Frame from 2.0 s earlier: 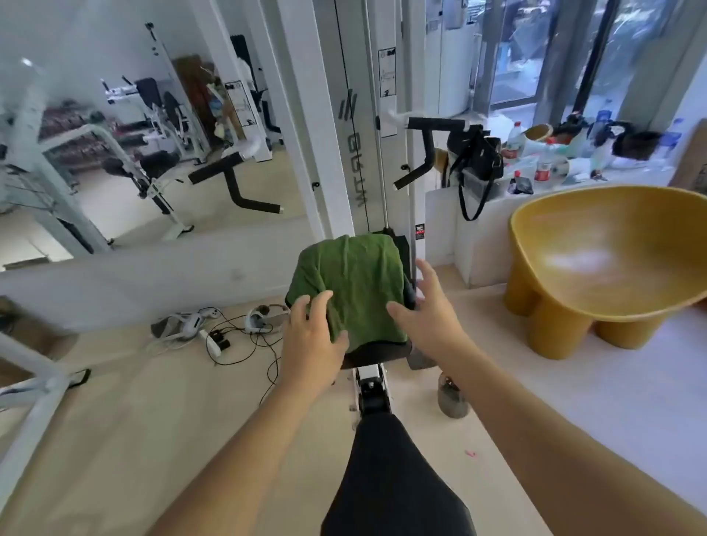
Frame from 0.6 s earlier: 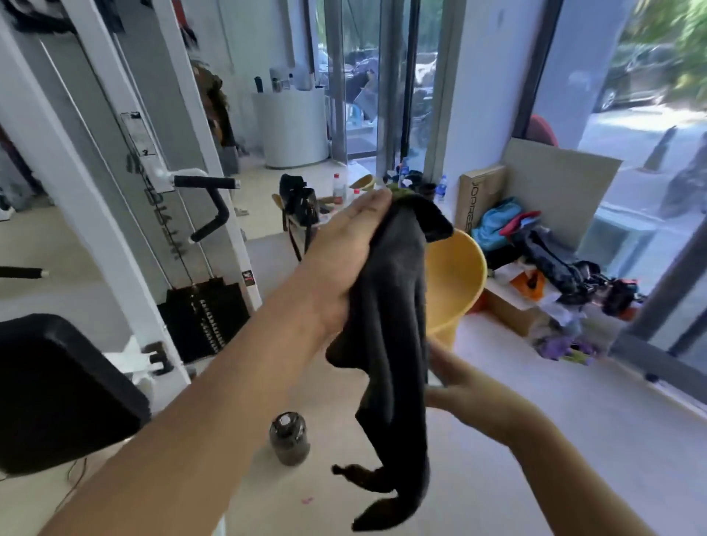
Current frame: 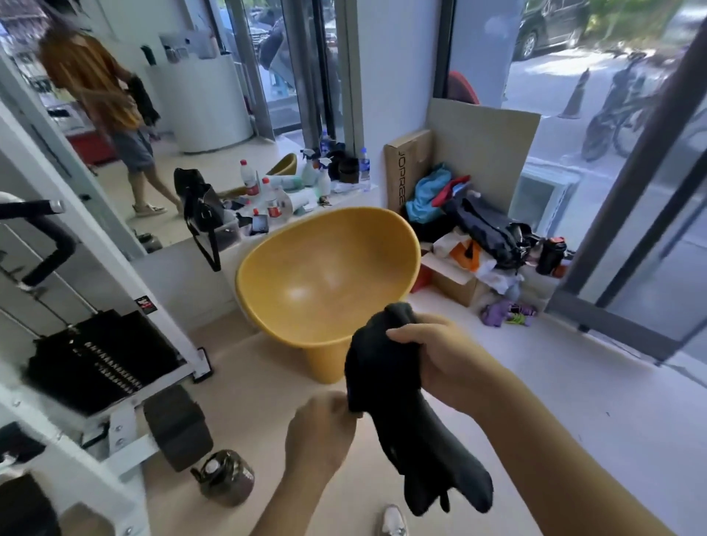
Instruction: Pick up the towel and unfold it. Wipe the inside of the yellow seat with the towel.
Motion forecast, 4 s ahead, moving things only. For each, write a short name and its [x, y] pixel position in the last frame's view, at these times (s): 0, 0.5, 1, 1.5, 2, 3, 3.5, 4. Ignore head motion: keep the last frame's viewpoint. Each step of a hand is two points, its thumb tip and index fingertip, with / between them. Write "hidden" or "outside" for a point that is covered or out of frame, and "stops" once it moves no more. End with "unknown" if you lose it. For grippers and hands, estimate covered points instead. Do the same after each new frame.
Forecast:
dark grey and green towel: [403, 403] [438, 253] [470, 218] [445, 233] [401, 257] [384, 307] [383, 316] [399, 341]
left hand: [355, 389]/[358, 419] [377, 234]/[383, 228] [409, 219]/[409, 208] [398, 210]/[388, 215] [378, 265]/[380, 262] [370, 328]/[360, 318] [356, 331]/[360, 319] [381, 345]/[372, 344]
right hand: [392, 338]/[380, 333] [464, 232]/[468, 235] [517, 204]/[510, 200] [452, 188]/[443, 188] [415, 242]/[411, 243] [375, 309]/[373, 303] [371, 315]/[370, 305] [376, 336]/[370, 333]

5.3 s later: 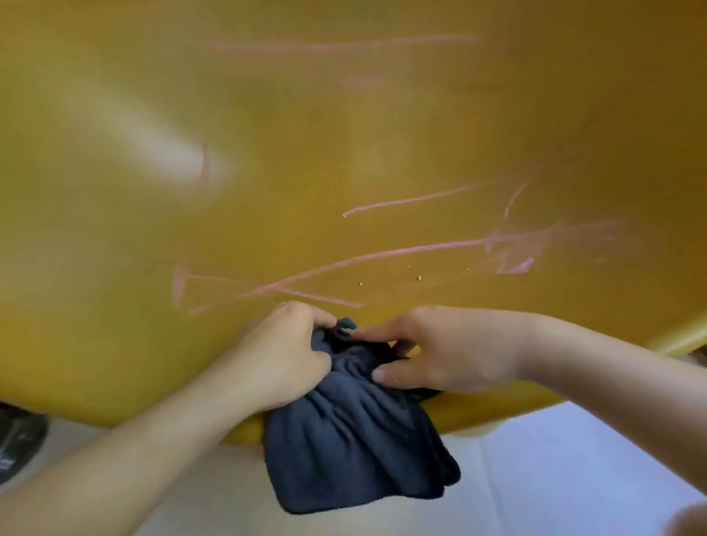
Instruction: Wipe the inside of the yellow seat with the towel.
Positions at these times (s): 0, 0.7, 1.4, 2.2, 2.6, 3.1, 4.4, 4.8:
dark grey and green towel: [353, 420] [316, 338] [484, 418] [535, 377] [532, 358] [380, 390] [351, 362] [207, 380]
left hand: [324, 353]/[348, 327] [370, 295]/[353, 246] [494, 385]/[566, 383] [559, 366]/[647, 352] [598, 314]/[631, 289] [444, 386]/[455, 325] [124, 356]/[102, 396] [100, 357]/[87, 391]
right hand: [370, 369]/[336, 337] [463, 325]/[469, 334] [663, 213]/[666, 261] [701, 237]/[678, 251] [675, 312]/[617, 309] [511, 359]/[467, 362] [309, 310]/[299, 287] [133, 343]/[99, 332]

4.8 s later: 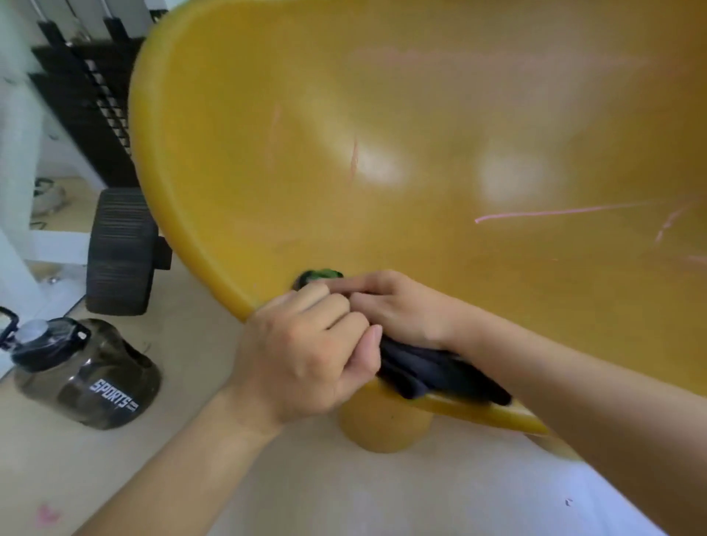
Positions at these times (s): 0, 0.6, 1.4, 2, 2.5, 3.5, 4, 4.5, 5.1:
dark grey and green towel: [403, 351] [453, 378] [286, 294] [274, 309] [339, 314] [341, 289] [290, 213] [236, 221] [244, 213]
left hand: [367, 311]/[338, 341] [347, 366]/[315, 338] [239, 288]/[224, 295] [199, 271]/[190, 290] [292, 255]/[277, 257] [204, 175]/[193, 138] [167, 150]/[150, 117] [159, 110]/[113, 29] [165, 45]/outside
right hand: [341, 308]/[308, 295] [392, 313]/[361, 294] [210, 215]/[213, 182] [199, 216]/[186, 178] [263, 255]/[244, 230] [318, 328]/[269, 271] [247, 161]/[253, 134] [181, 167]/[182, 115] [196, 142]/[211, 97]

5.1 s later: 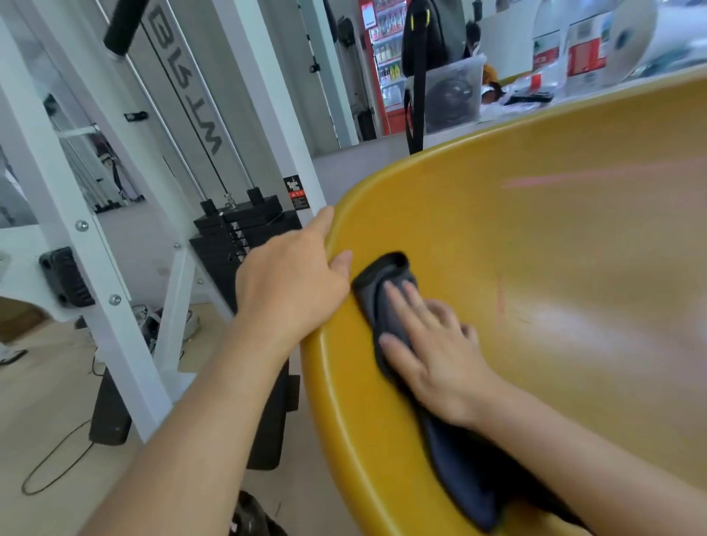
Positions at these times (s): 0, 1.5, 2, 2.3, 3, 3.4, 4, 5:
dark grey and green towel: [447, 414] [415, 377] [429, 370] [440, 329] [457, 393] [529, 475] [561, 453] [524, 368]
left hand: [351, 241]/[334, 192] [342, 206]/[339, 195] [416, 204]/[385, 166] [432, 219]/[389, 159] [417, 243]/[387, 162] [427, 240]/[390, 171] [609, 469]/[646, 441] [551, 390]/[552, 355]
right hand: [384, 332]/[386, 274] [346, 293]/[350, 242] [378, 333]/[372, 286] [395, 254]/[414, 223] [389, 335]/[386, 290] [431, 412]/[425, 359] [662, 437]/[628, 417] [617, 425]/[593, 404]

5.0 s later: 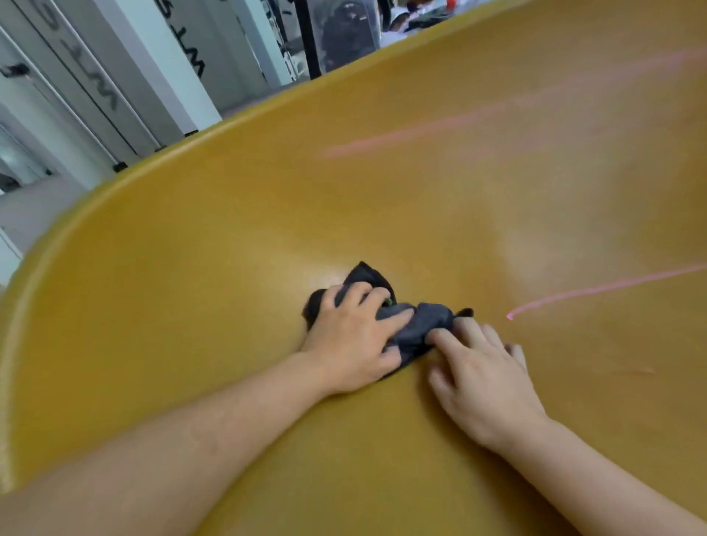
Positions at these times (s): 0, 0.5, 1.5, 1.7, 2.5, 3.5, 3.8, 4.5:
dark grey and green towel: [376, 323] [341, 199] [351, 341] [355, 336] [379, 173] [414, 349] [425, 411] [473, 430]
left hand: [394, 342]/[406, 308] [360, 226]/[360, 191] [314, 150]/[322, 112] [305, 111]/[299, 72] [306, 124]/[299, 75] [410, 240]/[412, 217] [441, 325]/[430, 303] [592, 426]/[567, 335]
right hand: [432, 372]/[427, 353] [431, 368]/[417, 326] [354, 294]/[378, 259] [359, 285]/[343, 268] [373, 73]/[370, 65] [399, 276]/[390, 289] [428, 356]/[438, 354] [675, 393]/[661, 407]

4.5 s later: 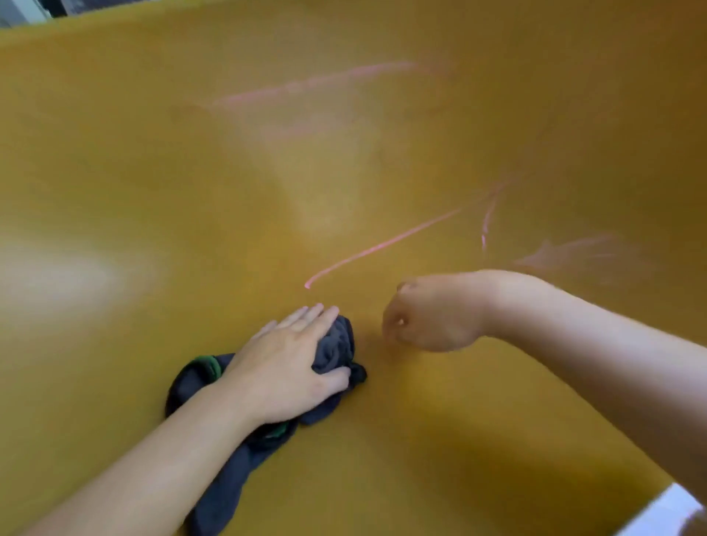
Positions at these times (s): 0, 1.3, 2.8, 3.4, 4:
dark grey and green towel: [265, 398] [531, 459] [273, 342] [330, 360] [274, 295]
left hand: [356, 364]/[341, 294] [639, 514]/[684, 450] [334, 290]/[321, 261] [428, 344]/[428, 323] [305, 241]/[294, 213]
right hand: [401, 322]/[401, 335] [530, 304]/[511, 327] [436, 326]/[422, 339] [433, 302]/[409, 292] [438, 314]/[409, 314]

